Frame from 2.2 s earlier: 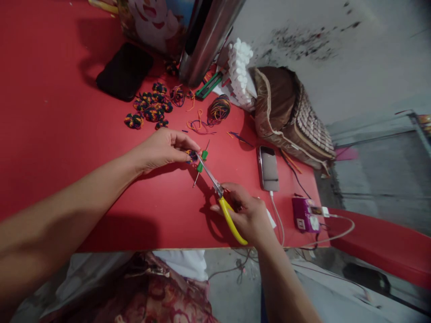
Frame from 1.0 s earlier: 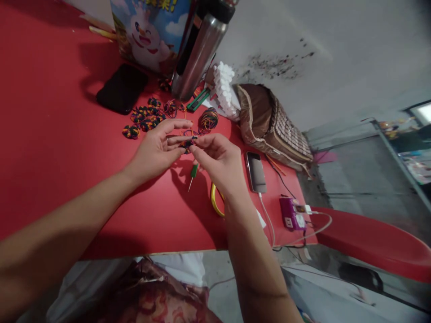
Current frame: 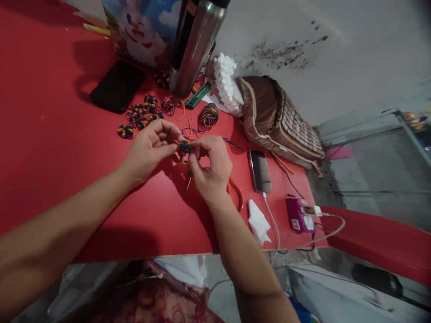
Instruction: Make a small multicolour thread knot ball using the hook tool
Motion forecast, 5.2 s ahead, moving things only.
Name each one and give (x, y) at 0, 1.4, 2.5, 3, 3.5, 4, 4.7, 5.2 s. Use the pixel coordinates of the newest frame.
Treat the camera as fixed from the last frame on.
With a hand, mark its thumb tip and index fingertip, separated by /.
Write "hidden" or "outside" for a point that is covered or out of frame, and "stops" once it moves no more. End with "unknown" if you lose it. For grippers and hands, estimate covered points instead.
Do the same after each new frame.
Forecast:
multicolour thread knot ball: (184, 148) (179, 166) (183, 157) (181, 155) (179, 150) (178, 151) (182, 150) (184, 151)
left hand: (184, 147)/(176, 136) (190, 161)/(175, 165) (188, 162)/(179, 160) (187, 158)/(180, 155) (189, 151)/(185, 150) (185, 156)/(188, 154) (186, 157)/(182, 152) (185, 155)/(180, 152)
right hand: (194, 150)/(187, 148) (179, 160)/(188, 164) (183, 155)/(191, 159) (182, 155)/(189, 158) (183, 155)/(191, 154) (182, 160)/(190, 156) (183, 154)/(190, 154) (184, 155)/(191, 156)

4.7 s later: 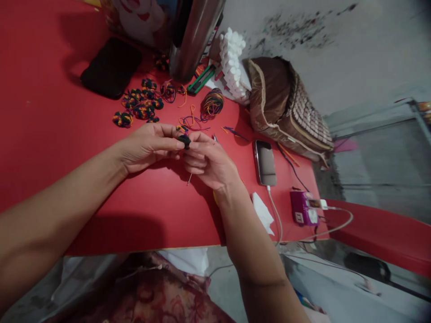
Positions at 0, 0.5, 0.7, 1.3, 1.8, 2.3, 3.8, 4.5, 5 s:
left hand: (188, 148)/(184, 142) (187, 145)/(181, 142) (186, 131)/(183, 134) (191, 149)/(185, 145) (187, 143)/(183, 138) (186, 147)/(184, 139) (182, 137)/(183, 134) (182, 140)/(183, 136) (181, 137)/(175, 139)
right hand: (185, 143)/(192, 144) (186, 145)/(193, 147) (188, 141)/(195, 145) (186, 149)/(194, 146) (190, 144)/(193, 139) (187, 142)/(196, 142) (185, 133)/(197, 144) (183, 138)/(189, 139) (181, 143)/(187, 141)

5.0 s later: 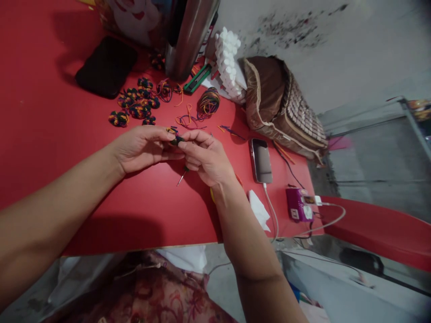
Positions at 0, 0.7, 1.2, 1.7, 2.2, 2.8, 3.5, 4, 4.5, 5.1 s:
multicolour thread knot ball: (175, 139) (181, 152) (182, 160) (175, 157) (172, 156) (171, 157) (172, 155) (185, 155) (184, 129) (180, 144)
left hand: (177, 136)/(172, 138) (186, 154)/(181, 147) (190, 156)/(184, 151) (184, 154)/(187, 143) (190, 148)/(183, 143) (188, 150)/(182, 142) (188, 149)/(185, 134) (189, 149)/(197, 130) (179, 138)/(182, 106) (173, 117)/(163, 119)
right hand: (177, 142)/(183, 140) (188, 131)/(195, 139) (185, 131)/(197, 144) (188, 122)/(196, 140) (188, 133)/(184, 133) (192, 138)/(186, 141) (196, 134)/(190, 134) (196, 129)/(194, 130) (185, 132)/(189, 133) (182, 145)/(182, 141)

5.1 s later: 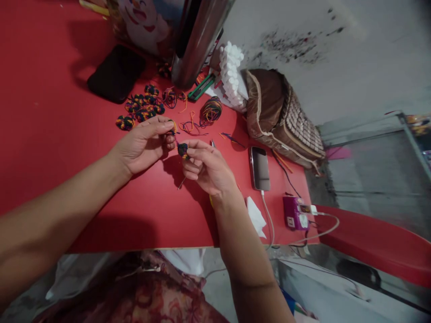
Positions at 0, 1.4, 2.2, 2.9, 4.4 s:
multicolour thread knot ball: (183, 150) (184, 150) (196, 149) (189, 143) (186, 145)
left hand: (178, 124)/(169, 126) (193, 138)/(181, 145) (196, 155)/(188, 144) (189, 142)/(186, 131) (186, 145)/(186, 131)
right hand: (185, 151)/(186, 147) (184, 145)/(187, 151) (195, 135)/(195, 137) (196, 133)/(194, 134) (187, 144)/(191, 135)

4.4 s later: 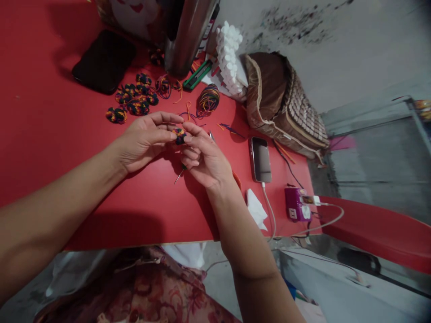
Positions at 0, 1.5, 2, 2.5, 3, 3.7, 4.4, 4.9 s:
multicolour thread knot ball: (180, 136) (179, 141) (175, 124) (178, 136) (176, 134) (172, 139) (159, 158) (155, 156)
left hand: (180, 136)/(179, 121) (184, 140)/(179, 129) (174, 129)/(171, 115) (183, 142)/(181, 129) (178, 132)/(176, 121) (172, 134)/(172, 120) (151, 104)/(151, 102) (164, 107)/(162, 118)
right hand: (181, 136)/(186, 125) (181, 140)/(185, 124) (178, 132)/(186, 128) (179, 134)/(186, 136) (176, 139)/(183, 134) (173, 137)/(176, 133) (157, 167)/(159, 151) (163, 155)/(164, 155)

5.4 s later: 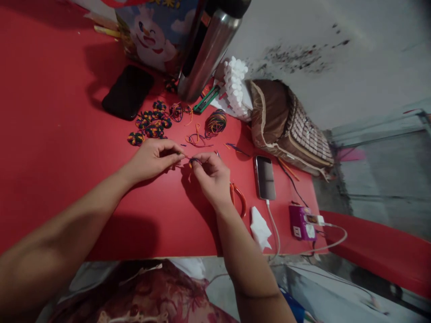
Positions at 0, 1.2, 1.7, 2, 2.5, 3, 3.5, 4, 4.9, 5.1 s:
multicolour thread knot ball: (193, 161) (190, 164) (189, 154) (189, 158) (188, 155) (190, 158) (189, 164) stops
left hand: (186, 158)/(185, 160) (193, 151)/(189, 155) (191, 159)/(186, 147) (190, 163)/(190, 150) (189, 157)/(190, 149) (192, 159)/(191, 151) (196, 161)/(186, 162) (198, 163)/(186, 168) (194, 163)/(185, 161) (192, 164)/(185, 161)
right hand: (192, 161)/(192, 161) (193, 164)/(192, 160) (188, 162)/(191, 155) (190, 160)/(192, 162) (190, 160)/(192, 159) (189, 164)/(193, 160) (189, 165)/(193, 163) (191, 169)/(195, 168) (186, 170)/(190, 167) (188, 168)/(192, 166)

